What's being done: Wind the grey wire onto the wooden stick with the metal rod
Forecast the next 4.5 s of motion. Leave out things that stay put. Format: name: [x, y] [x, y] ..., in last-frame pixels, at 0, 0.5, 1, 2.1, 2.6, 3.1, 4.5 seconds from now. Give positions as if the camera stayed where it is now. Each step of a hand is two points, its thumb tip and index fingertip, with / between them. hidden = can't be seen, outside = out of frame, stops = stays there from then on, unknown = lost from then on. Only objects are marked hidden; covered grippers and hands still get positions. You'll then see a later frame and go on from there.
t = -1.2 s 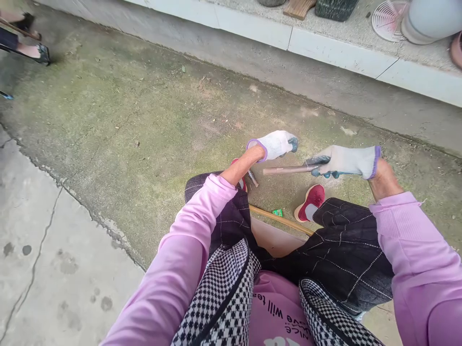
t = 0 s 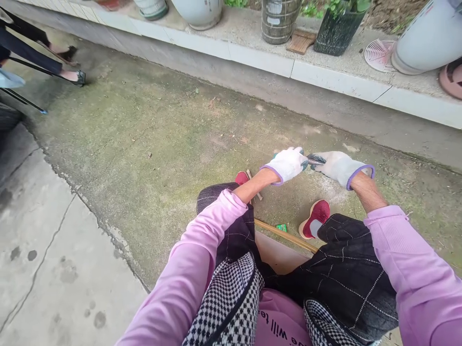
wooden stick: [306, 160] [306, 159] [297, 162] [295, 149] [298, 144] [286, 178] [302, 137]
left hand: [300, 164]/[301, 167] [302, 160]/[301, 162] [298, 167]/[295, 171] [296, 159]/[296, 159] [295, 161]/[294, 162] [291, 163]/[293, 168] [298, 155]/[302, 157]
right hand: [313, 168]/[307, 167] [311, 166]/[306, 165] [304, 169]/[301, 171] [300, 165]/[295, 160] [305, 157]/[298, 151] [300, 181]/[296, 178] [309, 155]/[304, 142]

